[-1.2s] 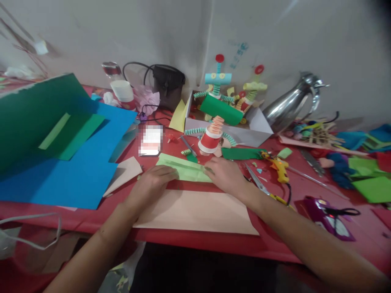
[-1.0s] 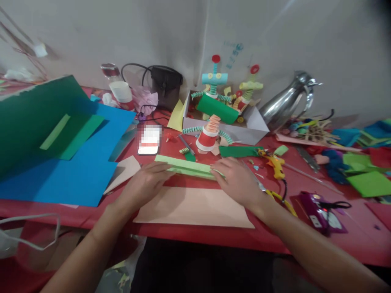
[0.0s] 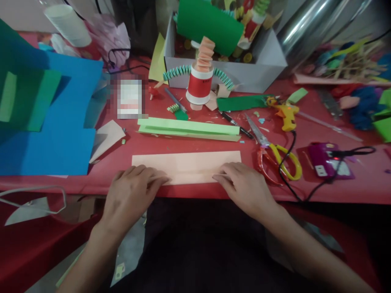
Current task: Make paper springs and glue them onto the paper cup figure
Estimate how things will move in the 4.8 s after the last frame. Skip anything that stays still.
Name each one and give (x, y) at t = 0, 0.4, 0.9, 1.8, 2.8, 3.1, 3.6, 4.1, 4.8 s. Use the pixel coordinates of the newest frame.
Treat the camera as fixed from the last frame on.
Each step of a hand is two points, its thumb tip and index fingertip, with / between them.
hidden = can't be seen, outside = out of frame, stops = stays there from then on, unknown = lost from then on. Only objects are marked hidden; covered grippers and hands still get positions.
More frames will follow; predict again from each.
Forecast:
left hand: (163, 178)/(163, 177) (156, 180)/(153, 179) (144, 181)/(143, 174) (180, 191)/(190, 182) (143, 174)/(146, 173) (145, 174)/(149, 171) (155, 181)/(172, 169) (172, 183)/(185, 172) (154, 160)/(146, 162)
right hand: (217, 175)/(221, 177) (225, 175)/(231, 175) (229, 174)/(230, 172) (223, 185)/(215, 178) (219, 167)/(223, 168) (224, 164)/(223, 162) (222, 168)/(217, 163) (220, 170)/(214, 166) (214, 152)/(220, 154)

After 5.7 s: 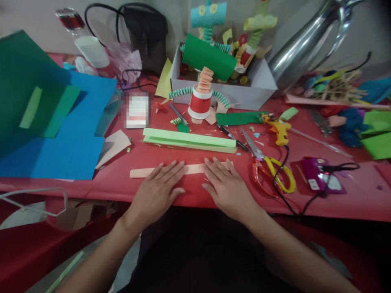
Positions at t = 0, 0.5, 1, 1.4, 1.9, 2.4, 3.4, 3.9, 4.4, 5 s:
light green paper strip: (190, 141) (190, 141) (190, 141) (190, 141) (190, 141) (187, 141) (179, 145) (187, 146) (187, 147) (168, 167)
peach paper strip: (183, 170) (179, 170) (178, 171) (182, 180) (160, 156) (136, 156) (154, 150) (158, 139) (143, 145) (135, 147)
left hand: (182, 189)/(188, 168) (150, 177)/(151, 170) (151, 168)/(155, 169) (176, 173)/(176, 178) (153, 178)/(155, 166) (141, 156)/(147, 157) (158, 149)/(161, 151) (160, 141)/(165, 144) (150, 145)/(156, 147) (163, 154)/(162, 160)
right hand: (205, 183)/(202, 165) (211, 168)/(212, 165) (213, 170)/(211, 174) (210, 177)/(206, 181) (204, 178)/(200, 182) (188, 151)/(192, 144) (188, 146)/(185, 149) (186, 146)/(187, 146) (186, 146)/(186, 143) (162, 159)/(161, 156)

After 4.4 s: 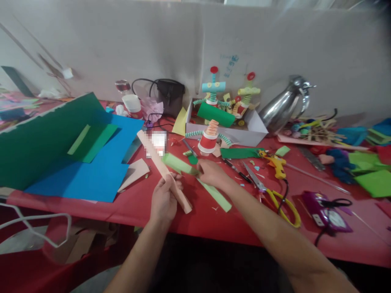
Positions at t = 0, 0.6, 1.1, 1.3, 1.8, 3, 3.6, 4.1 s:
light green paper strip: (199, 176) (187, 192) (187, 208) (189, 225) (186, 224) (168, 152) (166, 144) (185, 144)
peach paper strip: (165, 173) (162, 175) (170, 176) (178, 178) (173, 184) (148, 159) (154, 158) (120, 197)
left hand: (171, 173)/(175, 175) (183, 181)/(180, 186) (190, 202)/(188, 201) (194, 210)/(184, 216) (191, 217)/(185, 220) (168, 166)/(168, 167) (188, 172)/(184, 170) (187, 190)/(181, 188)
right hand: (198, 175)/(197, 172) (183, 185)/(181, 183) (187, 182)/(182, 177) (192, 174)/(194, 174) (198, 170)/(205, 159) (189, 175)/(187, 176) (193, 174)/(189, 173) (192, 178)/(190, 180)

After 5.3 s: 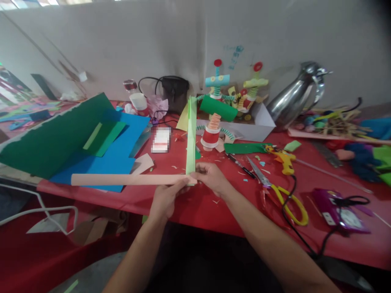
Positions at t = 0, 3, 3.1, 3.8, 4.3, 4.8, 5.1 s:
light green paper strip: (192, 138) (183, 135) (181, 134) (188, 139) (197, 137) (199, 147) (214, 161)
peach paper strip: (134, 179) (124, 188) (124, 189) (122, 192) (124, 189) (128, 195) (124, 163)
left hand: (188, 179)/(186, 177) (183, 180)/(181, 179) (180, 180)/(178, 180) (183, 187)/(182, 185) (186, 189)/(184, 188) (191, 197)/(190, 197) (166, 175)/(165, 177)

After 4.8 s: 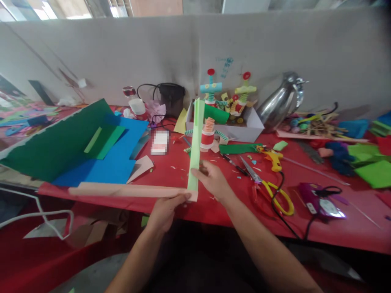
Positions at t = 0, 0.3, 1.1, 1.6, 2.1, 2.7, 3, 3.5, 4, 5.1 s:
light green paper strip: (196, 148) (210, 160) (200, 182) (197, 181) (204, 179) (204, 184) (199, 182) stops
peach paper strip: (133, 191) (129, 163) (122, 154) stops
yellow hot glue gun: (274, 159) (274, 159) (274, 159) (274, 159) (277, 155) (280, 141) (255, 167) (234, 180) (237, 176) (229, 180)
left hand: (190, 193)/(188, 193) (166, 174)/(165, 176) (188, 183)/(190, 183) (190, 186)/(190, 182) (188, 185)/(194, 177) (188, 193)/(204, 185) (183, 192)/(199, 186) (185, 194)/(200, 186) (183, 193)/(199, 186) (183, 194)/(195, 185)
right hand: (193, 169)/(192, 167) (219, 183)/(214, 175) (225, 181)/(215, 182) (230, 184)/(220, 172) (277, 164)/(275, 165) (267, 156)/(269, 152) (253, 176)/(252, 176) (236, 189)/(231, 179) (236, 182)/(233, 177) (228, 187)/(226, 184)

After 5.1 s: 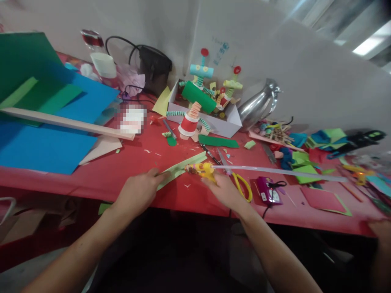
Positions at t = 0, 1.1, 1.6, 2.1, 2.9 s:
yellow hot glue gun: (205, 171) (173, 199) (163, 207) (187, 183) (191, 183)
left hand: (154, 183)/(169, 174) (153, 182)/(152, 182) (153, 183)/(152, 182) (153, 182)/(150, 182) (152, 175)/(149, 180)
right hand: (203, 177)/(201, 174) (171, 206)/(170, 203) (162, 215)/(161, 211) (183, 192)/(182, 186) (190, 189)/(188, 184)

